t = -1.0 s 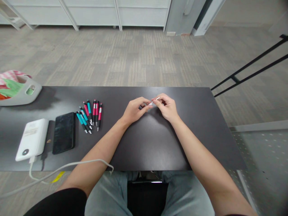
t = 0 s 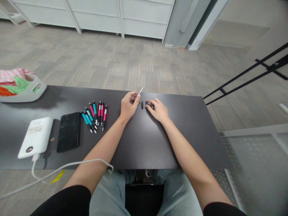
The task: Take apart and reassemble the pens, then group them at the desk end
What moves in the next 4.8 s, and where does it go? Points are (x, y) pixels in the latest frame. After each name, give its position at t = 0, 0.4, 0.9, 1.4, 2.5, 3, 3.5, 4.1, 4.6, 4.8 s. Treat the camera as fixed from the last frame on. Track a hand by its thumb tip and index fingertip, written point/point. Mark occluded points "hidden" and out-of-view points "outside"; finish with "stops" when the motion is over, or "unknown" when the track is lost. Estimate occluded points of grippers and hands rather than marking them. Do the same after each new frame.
white pen: (137, 96) (139, 99) (143, 103) (143, 103) (136, 94) (133, 93) (139, 99) (142, 102) stops
black pen grip: (142, 105) (142, 105) hidden hidden hidden (143, 109) (157, 95) stops
left hand: (140, 96)/(139, 95) (143, 99)/(142, 98) (147, 103)/(146, 103) (148, 103)/(147, 103) (140, 91)/(137, 94) (136, 89)/(134, 92) (145, 98)/(141, 98) (147, 102)/(145, 102) stops
right hand: (145, 106)/(143, 103) (148, 103)/(150, 103) (154, 95)/(158, 96) (151, 98)/(154, 93) (141, 109)/(140, 103) (142, 109)/(140, 108) (158, 93)/(159, 91) (158, 92)/(159, 89) (154, 92)/(156, 91) (155, 92)/(157, 92)

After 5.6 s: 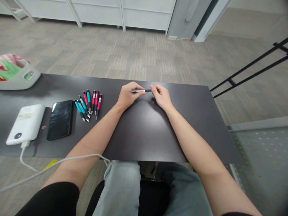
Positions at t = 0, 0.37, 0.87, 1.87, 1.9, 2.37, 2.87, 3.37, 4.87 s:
white pen: (141, 91) (141, 91) (141, 90) (144, 90) (144, 90) (143, 88) (144, 88) (117, 73) (138, 86)
black pen grip: (148, 91) (148, 90) (148, 89) (149, 89) (150, 89) (148, 87) (148, 87) (118, 66) (145, 84)
silver pen tip: (137, 93) (137, 93) (137, 93) (137, 93) (137, 93) (137, 93) (137, 93) (137, 93) (156, 83)
left hand: (150, 92)/(142, 92) (148, 92)/(142, 92) (149, 91)/(143, 92) (145, 90)/(145, 91) (145, 90)/(145, 91) (142, 87)/(144, 90) (143, 86)/(143, 89) (117, 66)/(123, 73) (141, 86)/(140, 88)
right hand: (146, 84)/(153, 93) (145, 84)/(152, 92) (146, 83)/(152, 91) (146, 83)/(155, 95) (146, 83)/(155, 95) (147, 86)/(149, 87) (145, 83)/(149, 87) (131, 103)/(129, 98) (152, 79)/(156, 83)

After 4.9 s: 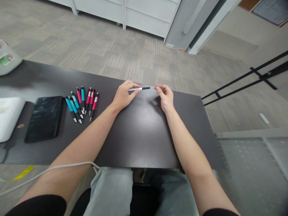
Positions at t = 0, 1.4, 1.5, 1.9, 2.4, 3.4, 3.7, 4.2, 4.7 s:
white pen: (139, 89) (140, 91) (140, 92) (141, 92) (142, 93) (142, 92) (142, 91) (143, 88) (166, 75)
black pen grip: (146, 88) (147, 91) (147, 91) (147, 92) (148, 92) (148, 92) (148, 91) (150, 89) (167, 85)
left hand: (141, 90)/(140, 91) (142, 92)/(141, 92) (142, 92)/(141, 92) (143, 92)/(142, 92) (144, 93)/(141, 95) (143, 91)/(140, 94) (143, 91)/(141, 94) (140, 87)/(136, 80) (140, 93)/(138, 88)
right hand: (153, 84)/(156, 88) (149, 84)/(152, 95) (148, 84)/(152, 96) (147, 86)/(151, 96) (148, 84)/(154, 96) (147, 83)/(153, 95) (147, 84)/(152, 95) (146, 88)/(151, 89) (166, 82)/(167, 89)

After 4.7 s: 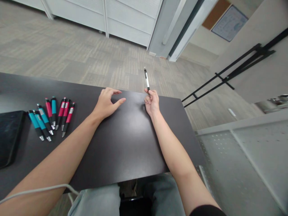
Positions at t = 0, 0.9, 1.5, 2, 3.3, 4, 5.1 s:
white pen: (147, 81) (181, 103) (179, 105) stops
black pen grip: (149, 90) (184, 108) (180, 110) (179, 111) stops
left hand: (123, 99)/(121, 95) (126, 100)/(122, 102) (126, 99)/(122, 101) (126, 99)/(121, 101) (125, 98)/(120, 101) (125, 96)/(122, 101) (63, 111)/(53, 116)
right hand: (147, 88)/(150, 94) (183, 109)/(185, 111) (179, 112)/(182, 113) (179, 113)/(181, 114) (182, 108)/(184, 111) (154, 107)/(155, 111) (153, 107)/(154, 110)

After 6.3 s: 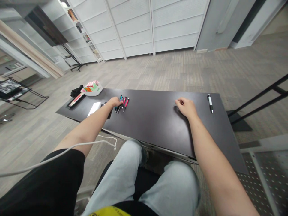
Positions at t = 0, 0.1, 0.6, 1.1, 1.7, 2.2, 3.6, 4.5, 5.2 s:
teal pen: (121, 100) (119, 99) (158, 92) (167, 98) (163, 95) (165, 94) (162, 97) (162, 97) (168, 99)
left hand: (126, 103)/(120, 103) (124, 101)/(118, 102) (156, 97)/(154, 98) (166, 100)/(164, 103) (164, 97)/(162, 98) (162, 97)/(160, 96) (160, 89)/(161, 94) (160, 90)/(161, 92) (152, 98)/(150, 97)
right hand: (175, 101)/(177, 105) (175, 101)/(177, 105) (175, 99)/(175, 97) (170, 101)/(171, 93) (167, 93)/(176, 94) (172, 91)/(176, 92) (162, 97)/(163, 103) (159, 97)/(163, 100) (162, 99)/(166, 99)

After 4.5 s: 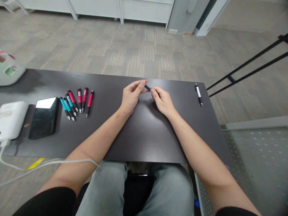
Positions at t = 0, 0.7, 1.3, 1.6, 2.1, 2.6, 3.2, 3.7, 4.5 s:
teal pen: (150, 90) (156, 91) (152, 90) (149, 93) (149, 91) stops
left hand: (147, 78)/(146, 82) (131, 88)/(128, 87) (149, 84)/(146, 78) (151, 80)/(152, 86) (150, 79)/(150, 85) (153, 80)/(148, 83) (154, 80)/(145, 85) (154, 80)/(145, 85) (150, 78)/(143, 85)
right hand: (146, 90)/(149, 93) (148, 92)/(153, 91) (148, 86)/(150, 94) (147, 87)/(146, 97) (143, 92)/(143, 90) (144, 90)/(146, 91) (144, 89)/(148, 94) stops

